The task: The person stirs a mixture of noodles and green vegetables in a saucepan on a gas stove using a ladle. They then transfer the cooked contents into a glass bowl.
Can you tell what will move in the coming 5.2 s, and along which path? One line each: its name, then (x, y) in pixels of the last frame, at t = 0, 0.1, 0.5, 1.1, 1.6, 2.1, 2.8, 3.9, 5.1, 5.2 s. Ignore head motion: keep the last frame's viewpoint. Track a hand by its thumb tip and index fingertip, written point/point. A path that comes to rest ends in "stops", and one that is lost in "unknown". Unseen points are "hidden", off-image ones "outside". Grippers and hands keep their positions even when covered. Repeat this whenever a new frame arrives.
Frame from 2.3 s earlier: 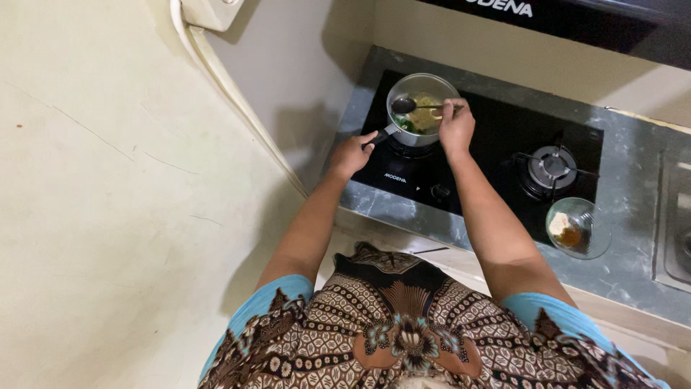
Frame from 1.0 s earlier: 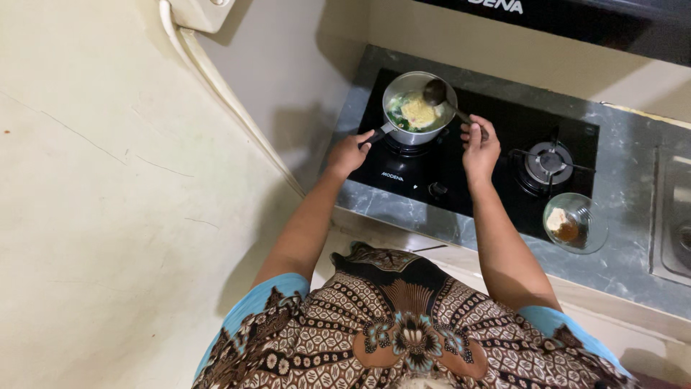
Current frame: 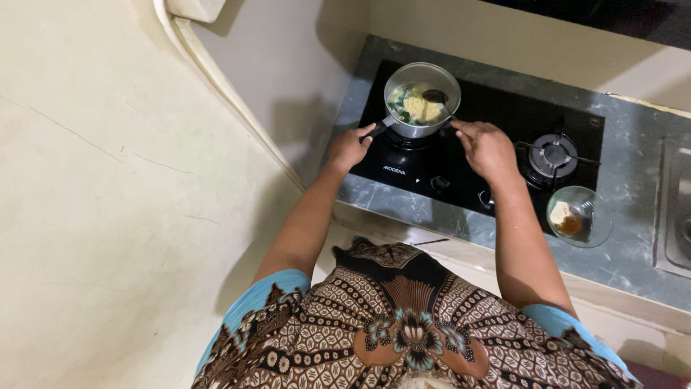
black ladle: (446, 109) (445, 112) (431, 123) (428, 121) (432, 118) (451, 103) (434, 116) (431, 108) (430, 102) (424, 107)
right hand: (458, 134)/(454, 125) (460, 138)/(456, 128) (444, 145)/(439, 135) (440, 138)/(437, 129) (472, 106)/(459, 109) (492, 109)/(480, 106) (456, 127)/(452, 122) (446, 127)/(444, 118) (447, 133)/(444, 123) (443, 134)/(436, 124)

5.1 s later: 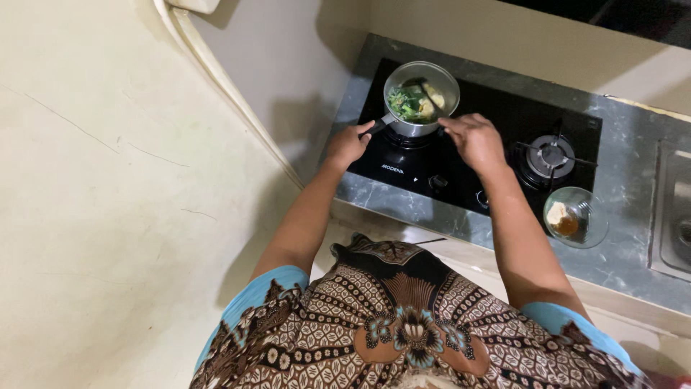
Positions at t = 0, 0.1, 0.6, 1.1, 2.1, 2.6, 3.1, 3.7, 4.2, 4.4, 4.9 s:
black ladle: (430, 102) (424, 106) (439, 100) (440, 113) (443, 111) (450, 102) (431, 118) (437, 91) (411, 99) (411, 107) (438, 112)
left hand: (369, 137)/(373, 122) (370, 136)/(372, 121) (369, 135)/(373, 120) (368, 134)/(371, 119) (363, 141)/(356, 129) (365, 141)/(357, 129) (367, 141)/(359, 128) (367, 139)/(363, 125) stops
right hand: (447, 133)/(444, 122) (443, 134)/(436, 124) (458, 130)/(456, 120) (460, 142)/(455, 133) (449, 135)/(449, 126) (456, 133)/(455, 124) (435, 143)/(432, 135) (445, 124)/(444, 112) (419, 124)/(415, 113) (434, 137)/(426, 130) (469, 143)/(459, 134)

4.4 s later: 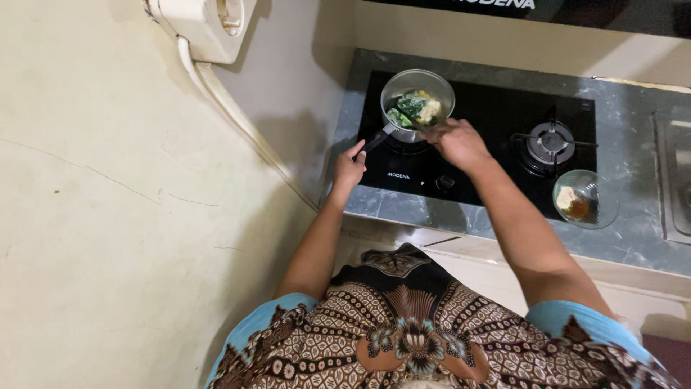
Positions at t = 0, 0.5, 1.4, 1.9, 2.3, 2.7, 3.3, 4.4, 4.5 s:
black ladle: (408, 117) (435, 120) (442, 130) (438, 113) (423, 126) (425, 125) (458, 104) (414, 103) (414, 103)
right hand: (435, 144)/(426, 138) (470, 147)/(459, 139) (479, 149)/(469, 144) (451, 141)/(450, 130) (436, 144)/(435, 137) (437, 144)/(436, 137) (492, 137)/(488, 127) (429, 92)/(430, 97) (431, 95)/(431, 100)

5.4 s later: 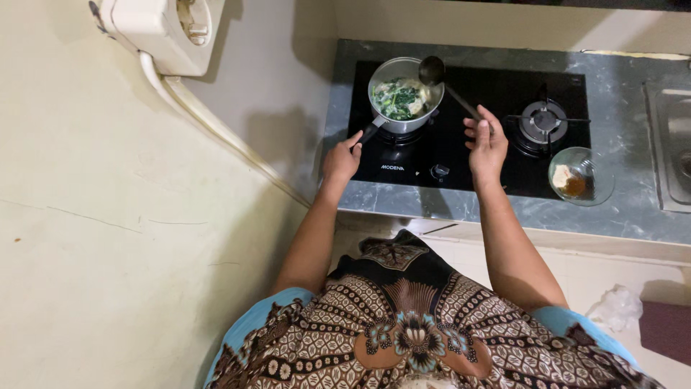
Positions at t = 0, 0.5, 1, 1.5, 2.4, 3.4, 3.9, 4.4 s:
black ladle: (451, 92) (433, 98) (403, 99) (411, 114) (408, 117) (443, 86) (428, 105) (423, 110)
left hand: (360, 145)/(361, 131) (359, 145)/(361, 132) (358, 145)/(360, 131) (358, 146)/(360, 133) (358, 146)/(360, 133) (358, 146)/(360, 133) (360, 148)/(361, 134) (353, 147)/(346, 143)
right hand: (482, 121)/(480, 109) (456, 134)/(450, 123) (414, 122)/(410, 111) (447, 143)/(433, 131) (443, 119)/(436, 118) (472, 118)/(468, 107) (442, 125)/(439, 118) (432, 124)/(432, 121)

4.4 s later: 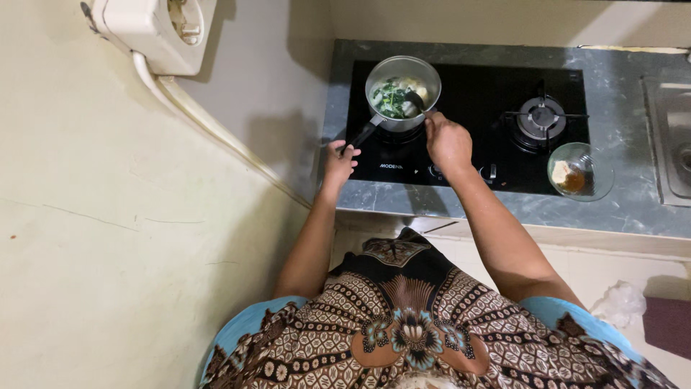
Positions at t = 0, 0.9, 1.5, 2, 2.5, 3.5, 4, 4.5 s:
black ladle: (420, 107) (424, 108) (413, 119) (420, 112) (433, 96) (401, 112) (414, 109) (447, 82)
right hand: (429, 120)/(429, 117) (443, 142)/(441, 133) (429, 138)/(426, 130) (436, 130)/(433, 121) (455, 123)/(453, 114) (425, 113)/(423, 110) (462, 114)/(453, 111) (481, 106)/(475, 97)

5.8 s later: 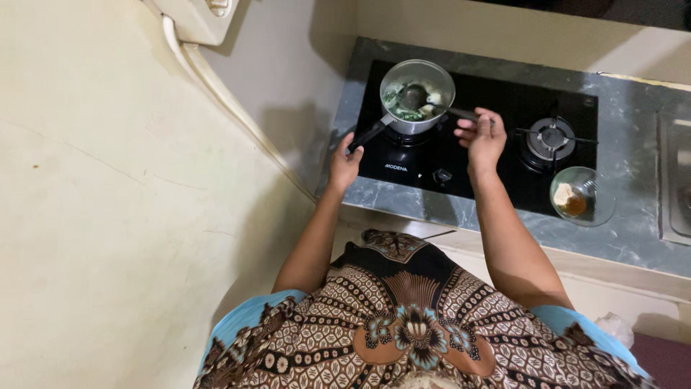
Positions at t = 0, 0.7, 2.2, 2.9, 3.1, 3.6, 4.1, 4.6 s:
black ladle: (438, 106) (411, 107) (434, 123) (448, 101) (441, 111) (440, 121) (430, 121) (430, 112)
right hand: (486, 114)/(477, 110) (421, 130)/(414, 124) (452, 145)/(450, 139) (471, 132)/(469, 121) (466, 140)/(465, 129) (464, 139)/(459, 128) (448, 143)/(446, 134) (445, 130)/(446, 125)

